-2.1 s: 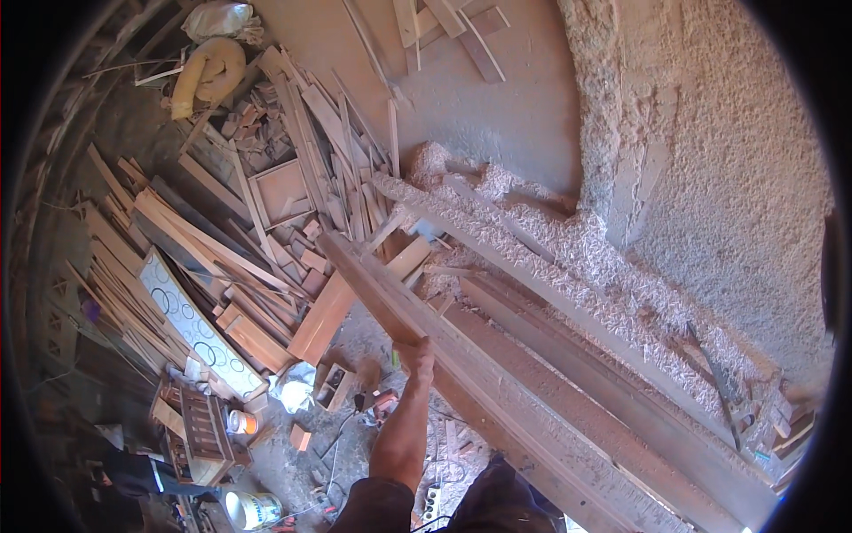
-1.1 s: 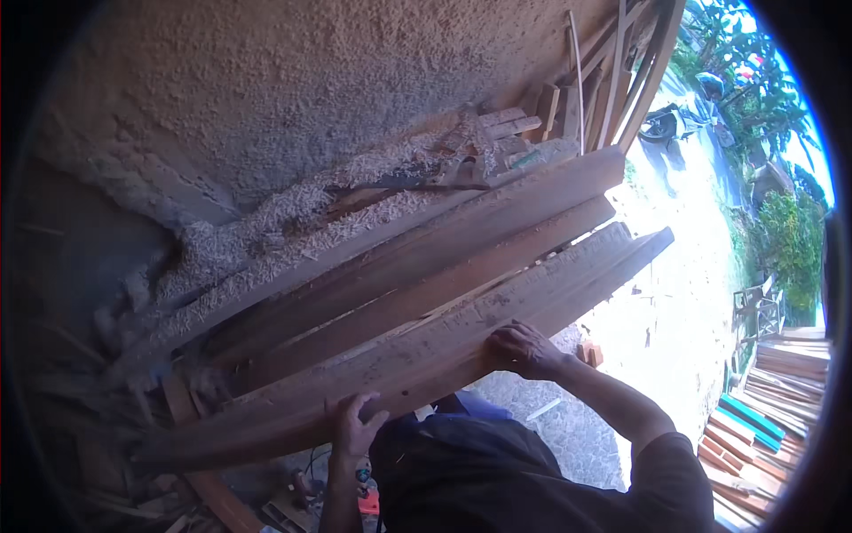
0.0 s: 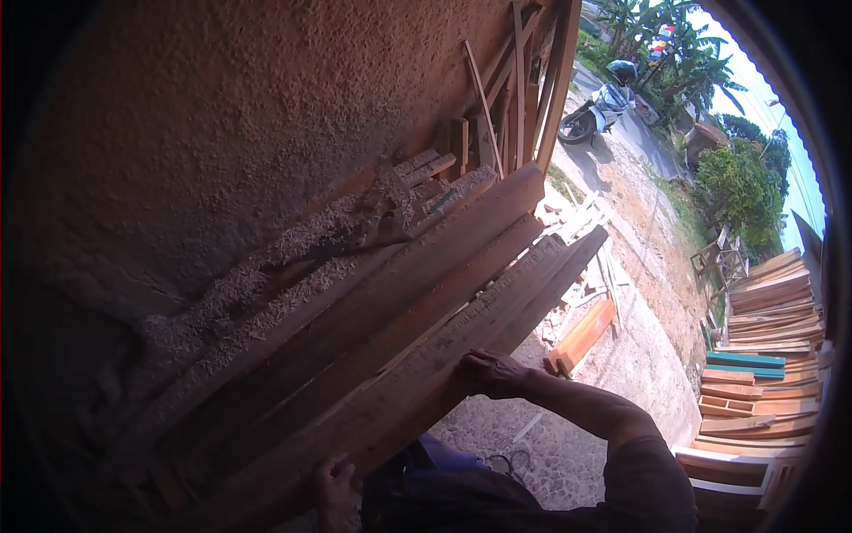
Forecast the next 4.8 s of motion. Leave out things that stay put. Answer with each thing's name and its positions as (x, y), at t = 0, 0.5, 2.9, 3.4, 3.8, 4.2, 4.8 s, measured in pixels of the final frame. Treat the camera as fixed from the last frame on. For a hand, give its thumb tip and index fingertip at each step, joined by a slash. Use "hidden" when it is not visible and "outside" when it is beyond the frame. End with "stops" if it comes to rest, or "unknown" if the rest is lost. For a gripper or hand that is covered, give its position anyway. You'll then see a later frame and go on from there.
long narrow brown wooden plank: (406, 416) (387, 427) (241, 528) (248, 520) (248, 520) (241, 527) outside
left hand: (352, 469)/(345, 457) (358, 464)/(345, 452) (224, 525)/outside (217, 521)/outside (207, 521)/outside (221, 529)/outside outside
right hand: (470, 393)/(458, 374) (460, 395)/(445, 367) (368, 443)/(348, 439) (392, 436)/(365, 433) (389, 433)/(364, 433) (382, 433)/(359, 433) outside

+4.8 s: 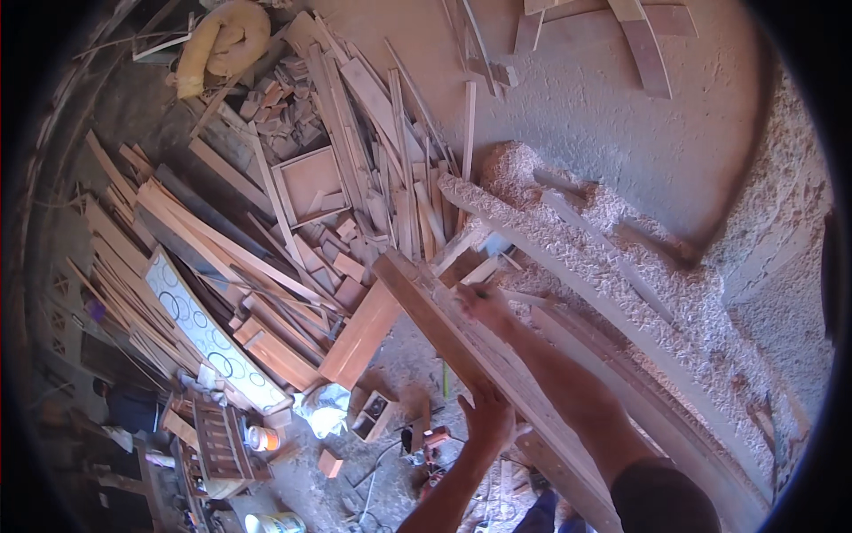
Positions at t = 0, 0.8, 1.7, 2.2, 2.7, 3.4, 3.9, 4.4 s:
long narrow brown wooden plank: (526, 440) (540, 438) (583, 494) (608, 522) outside outside outside hidden
green marking pen: hidden hidden outside outside (649, 508) hidden hidden hidden
left hand: (528, 428)/(494, 382) (543, 420)/(512, 376) (520, 407)/(494, 361) outside outside outside/(630, 529) outside/(613, 532) unknown
right hand: (458, 288)/(458, 305) (441, 268)/(441, 269) outside outside (639, 517)/(642, 504) unknown

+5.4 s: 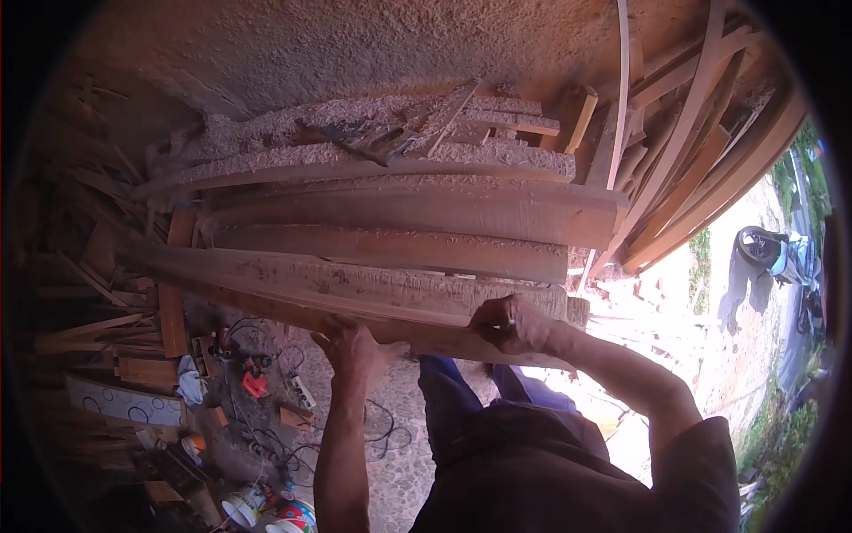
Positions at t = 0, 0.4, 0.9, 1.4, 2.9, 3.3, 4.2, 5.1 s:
long narrow brown wooden plank: (326, 322) (349, 330) (351, 331) (359, 328) (313, 239) stops
wide reddish wooden board: (329, 305) (329, 305) (329, 305) (329, 305) (295, 281) (292, 294) (291, 287) (275, 297)
green marking pen: (489, 328) (588, 341) (639, 331) (592, 337) hidden hidden hidden hidden
left hand: (401, 347)/(334, 315) (392, 351)/(338, 313) (391, 353)/(343, 313) (397, 350)/(344, 313) (364, 278)/(331, 299) (434, 323)/(417, 313) (348, 307)/(343, 312) (333, 286)/(309, 296)
right hand: (484, 330)/(474, 328) (581, 344)/(577, 341) (645, 328)/(641, 330) (592, 341)/(586, 338) (521, 268)/(519, 242) (584, 301)/(588, 281) (571, 325)/(573, 314) (524, 335)/(538, 334)

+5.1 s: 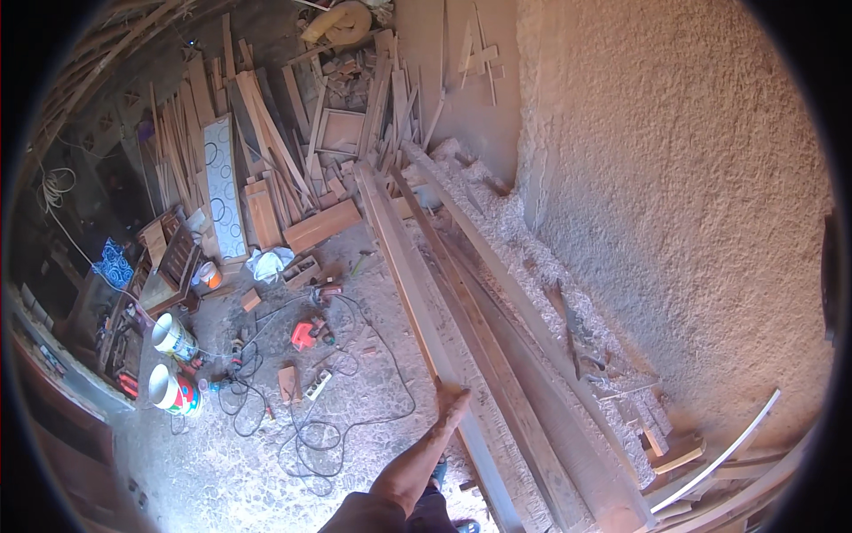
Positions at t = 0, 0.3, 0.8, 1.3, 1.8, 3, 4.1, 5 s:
long narrow brown wooden plank: (490, 346) (490, 346) (488, 348) (474, 353) (448, 346) (468, 430) (464, 404) (447, 367)
wide reddish wooden board: (433, 349) (432, 353) (431, 352) (428, 369) stops
green marking pen: hidden (535, 525) (574, 472) (557, 500) (563, 510) outside outside hidden
left hand: (467, 392)/(445, 376) (468, 389)/(446, 376) (466, 383)/(436, 371) (485, 372)/(484, 370) (478, 393)/(479, 390) (480, 405)/(439, 381) (467, 411)/(463, 401) (461, 380)/(429, 371)
right hand: outside outside/(531, 530) (542, 487)/(564, 467) (518, 522)/(534, 506) (521, 532)/(537, 512) outside outside outside

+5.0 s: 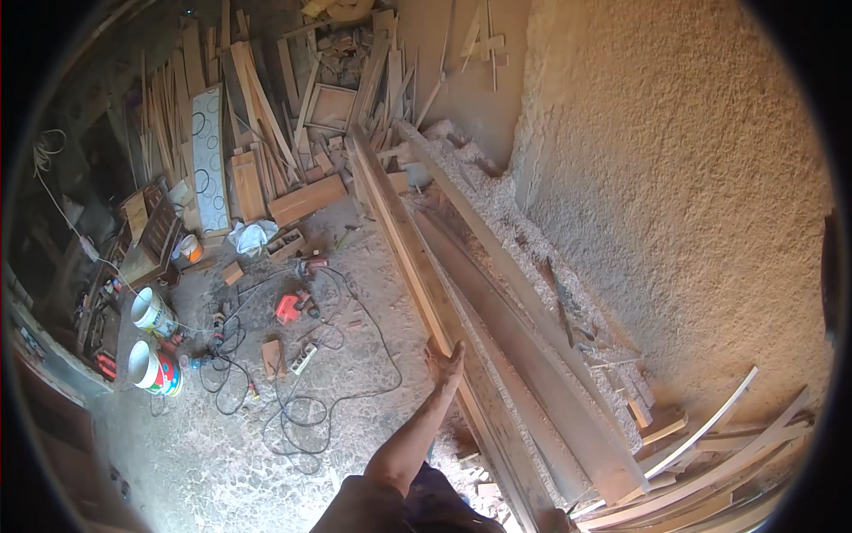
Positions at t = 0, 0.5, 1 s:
long narrow brown wooden plank: (449, 333) (447, 314) (453, 339)
left hand: (462, 346)/(430, 337) (476, 335)/(435, 319) (467, 336)/(430, 320)

